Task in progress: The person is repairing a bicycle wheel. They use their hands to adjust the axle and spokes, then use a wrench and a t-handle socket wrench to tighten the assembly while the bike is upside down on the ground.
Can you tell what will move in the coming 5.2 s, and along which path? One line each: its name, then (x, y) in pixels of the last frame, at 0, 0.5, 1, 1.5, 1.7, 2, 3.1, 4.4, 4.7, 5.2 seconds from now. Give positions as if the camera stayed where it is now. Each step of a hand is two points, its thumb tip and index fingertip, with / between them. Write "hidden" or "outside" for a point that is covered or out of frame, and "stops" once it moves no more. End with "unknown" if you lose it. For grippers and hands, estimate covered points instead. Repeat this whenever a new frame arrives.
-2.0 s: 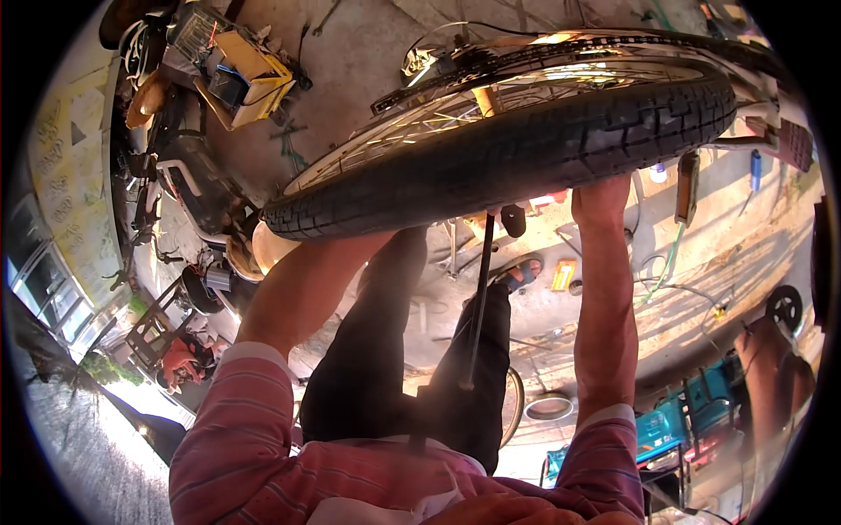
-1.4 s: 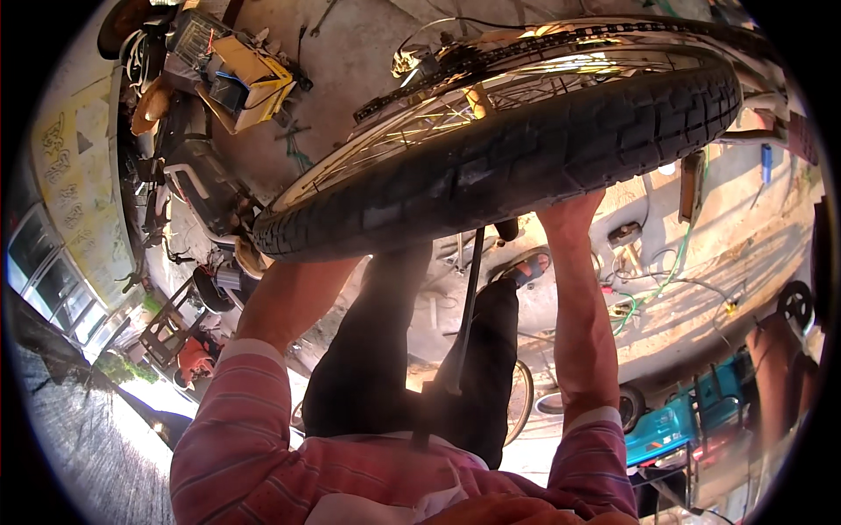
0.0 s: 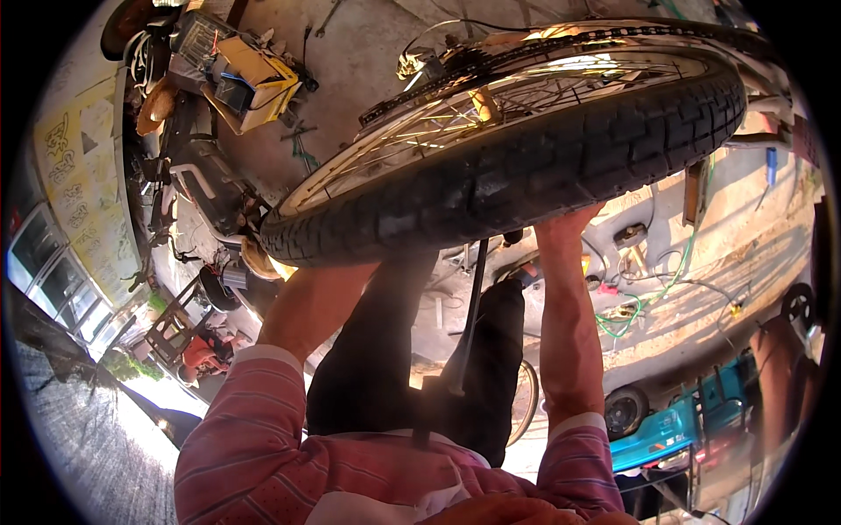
left hand: (528, 184)/(512, 199) (526, 178)/(515, 191) (505, 183)/(513, 131) (513, 184)/(513, 144) (523, 182)/(497, 203) (516, 184)/(481, 210) (510, 178)/(515, 156) (504, 176)/(518, 128) stops
right hand: (521, 145)/(589, 128) (523, 139)/(587, 120) (528, 139)/(593, 118) (551, 140)/(533, 149) (547, 139)/(534, 142) (547, 141)/(537, 147) (549, 138)/(531, 140) (548, 137)/(535, 139) (549, 137)/(533, 138) (544, 148)/(533, 149)

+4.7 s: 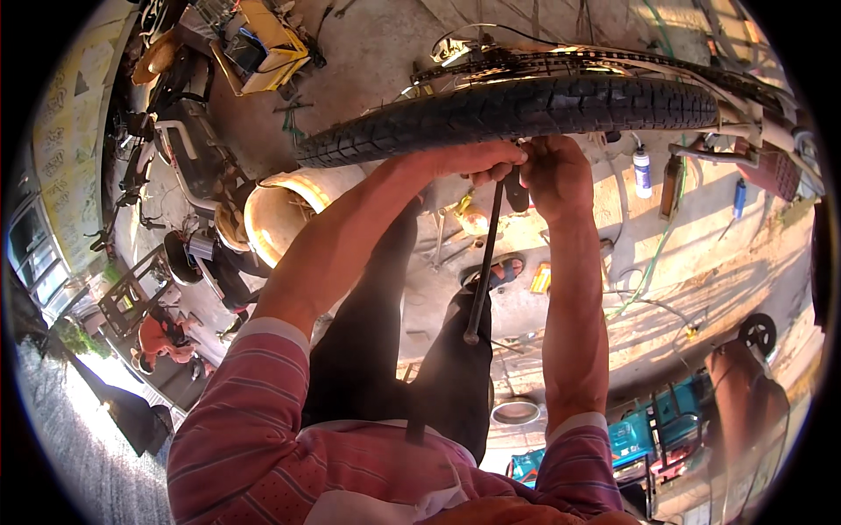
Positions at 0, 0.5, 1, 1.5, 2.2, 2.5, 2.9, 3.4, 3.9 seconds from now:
left hand: (516, 155)/(531, 120) (517, 156)/(530, 125) (513, 160)/(499, 175) (528, 152)/(517, 167) (525, 177)/(524, 162) (530, 156)/(530, 129) (529, 135)/(529, 112) (520, 131)/(513, 109) (525, 135)/(519, 116)
right hand: (553, 134)/(540, 131) (548, 141)/(538, 141) (568, 141)/(570, 114) (566, 125)/(566, 108) (565, 127)/(564, 103) (559, 124)/(560, 104) stops

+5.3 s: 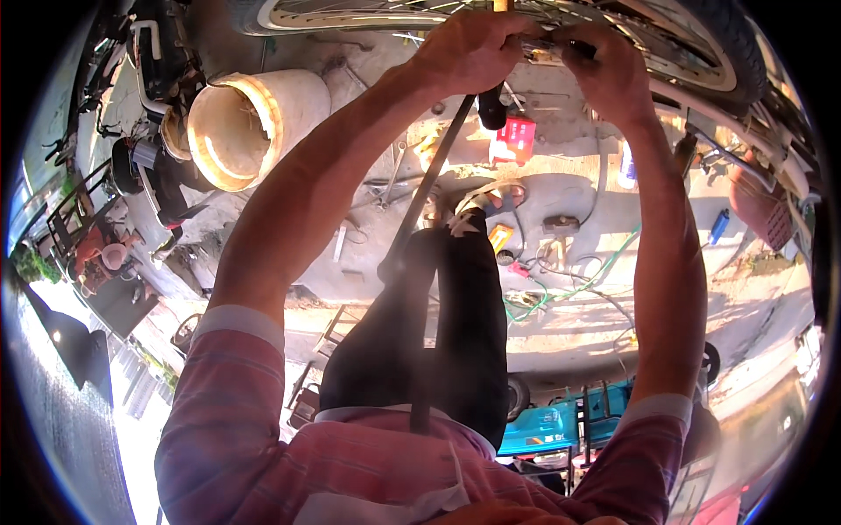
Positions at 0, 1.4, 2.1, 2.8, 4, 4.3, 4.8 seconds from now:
brake cable with coil spring: (568, 47) (587, 29) (580, 32) (563, 37) (568, 37) (570, 37) (577, 40)
right hand: (564, 45)/(562, 33) (570, 36)/(573, 21) (573, 41)/(575, 12) (544, 42)/(566, 47) (549, 38)/(571, 52) (545, 38)/(563, 48) (543, 42)/(558, 53)

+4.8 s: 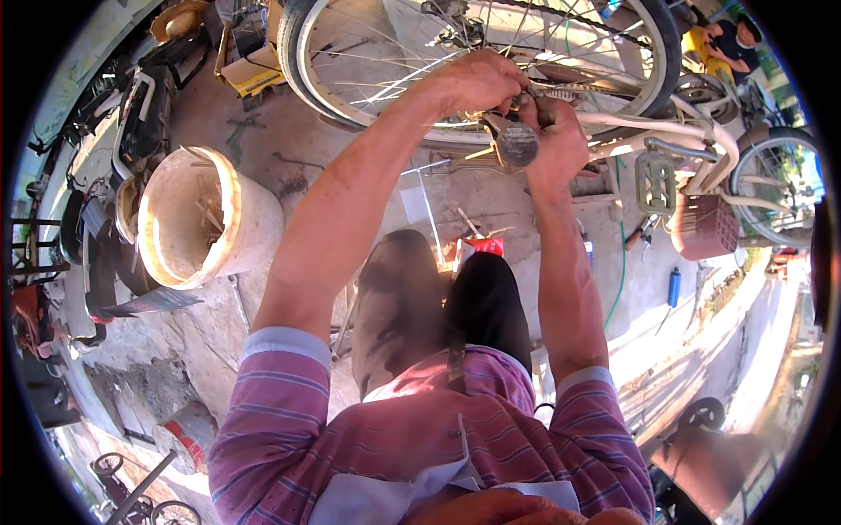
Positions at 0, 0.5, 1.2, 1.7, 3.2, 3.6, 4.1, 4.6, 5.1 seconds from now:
right hand: (526, 100)/(536, 112) (527, 98)/(539, 104) (530, 103)/(540, 101) (598, 85)/(586, 68) (547, 93)/(535, 85) stops

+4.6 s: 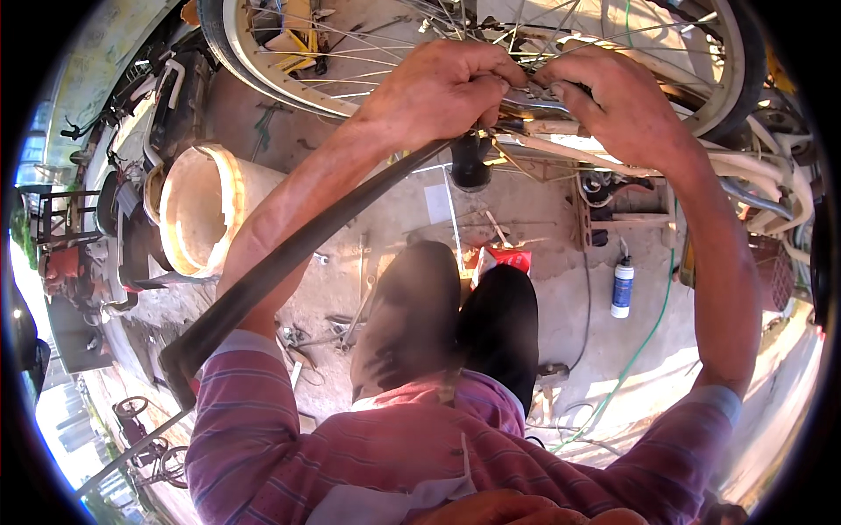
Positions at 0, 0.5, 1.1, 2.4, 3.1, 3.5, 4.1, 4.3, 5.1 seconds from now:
left hand: (499, 88)/(517, 85) (505, 91)/(520, 83) (507, 90)/(509, 78) (511, 87)/(518, 90) (512, 88)/(511, 95) (522, 96)/(515, 97) (507, 104)/(513, 88) stops
right hand: (564, 87)/(553, 77) (564, 91)/(553, 81) (568, 98)/(559, 84) (561, 88)/(567, 84) (566, 91)/(566, 75) (557, 95)/(562, 80) (568, 105)/(569, 94) stops

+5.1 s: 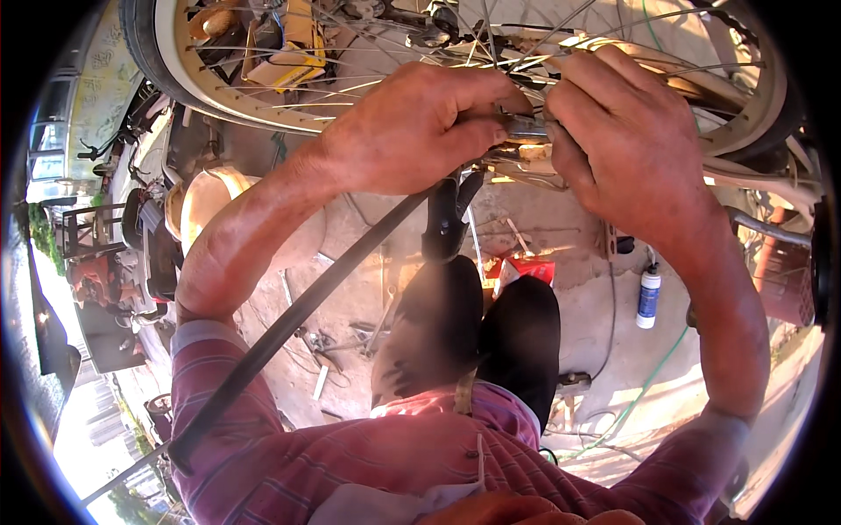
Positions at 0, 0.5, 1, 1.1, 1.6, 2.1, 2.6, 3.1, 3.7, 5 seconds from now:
brake cable with coil spring: (560, 112) (561, 121) (564, 122) (565, 118) (560, 114) (571, 114) (583, 109) (599, 94) hidden hidden
left hand: (500, 131)/(524, 103) (489, 131)/(513, 117) (492, 131)/(511, 116) (487, 130)/(507, 116) (478, 123)/(495, 109) (478, 115)/(495, 102) (494, 103)/(518, 86) (509, 88)/(526, 87) (508, 94)/(520, 95) (503, 100)/(528, 96)
right hand: (575, 130)/(575, 113) (581, 152)/(574, 125) (584, 140)/(588, 124) (586, 139)/(592, 128) (585, 132)/(582, 115) (586, 122)/(583, 109) (584, 110)/(572, 90) (583, 93)/(577, 83) (572, 99)/(579, 102) (567, 81)/(574, 82)

